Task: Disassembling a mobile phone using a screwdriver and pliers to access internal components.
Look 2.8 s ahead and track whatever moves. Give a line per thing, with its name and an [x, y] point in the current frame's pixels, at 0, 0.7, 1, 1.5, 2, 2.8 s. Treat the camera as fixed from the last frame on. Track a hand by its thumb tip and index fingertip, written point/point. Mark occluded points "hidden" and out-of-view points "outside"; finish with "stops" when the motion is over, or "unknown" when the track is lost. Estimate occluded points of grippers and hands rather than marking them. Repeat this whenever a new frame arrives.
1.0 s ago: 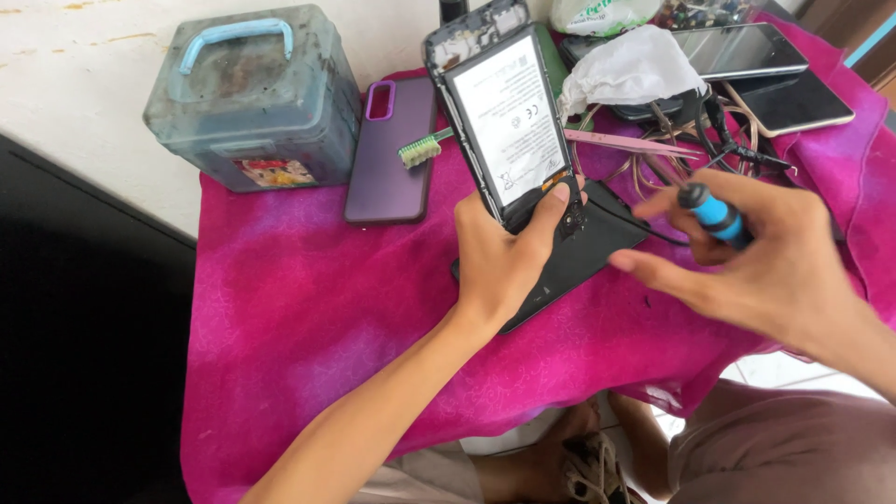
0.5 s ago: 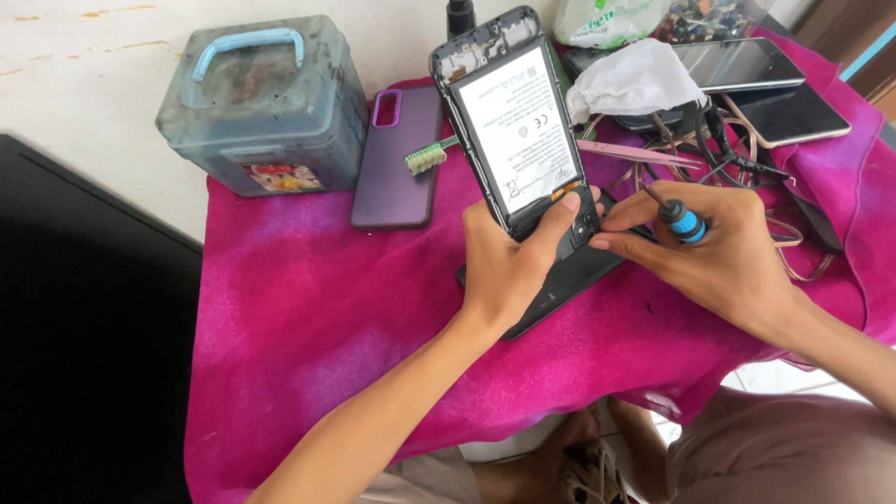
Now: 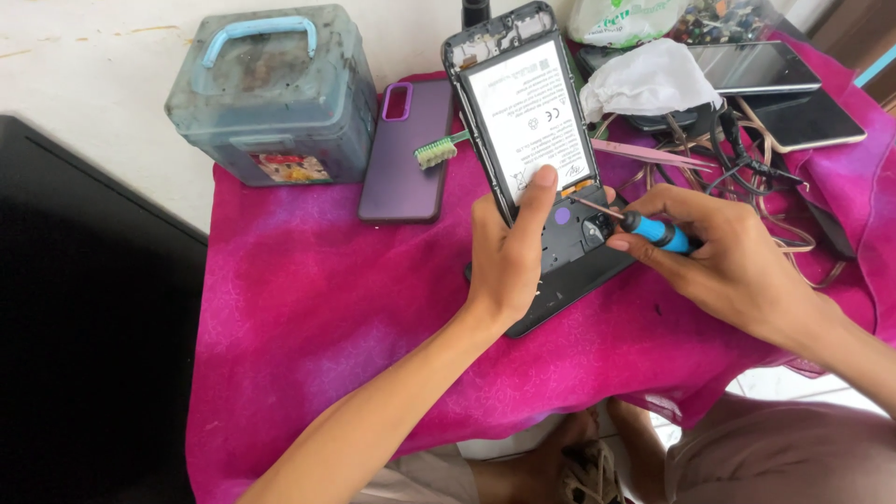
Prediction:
opened phone with exposed battery: [526, 137] [489, 131] [457, 136] [457, 134] [523, 122] [549, 189]
blue and black screwdriver: [645, 228] [640, 223] [619, 228] [628, 218] [658, 192] [709, 202]
left hand: [547, 171]/[573, 156] [514, 157]/[536, 158] [475, 150]/[483, 201] [471, 144]/[468, 116] [537, 162]/[549, 233] [608, 254]/[612, 191]
right hand: [617, 249]/[628, 240] [629, 242]/[636, 219] [607, 246]/[617, 229] [619, 237]/[621, 221] [622, 215]/[605, 228] [665, 233]/[709, 256]

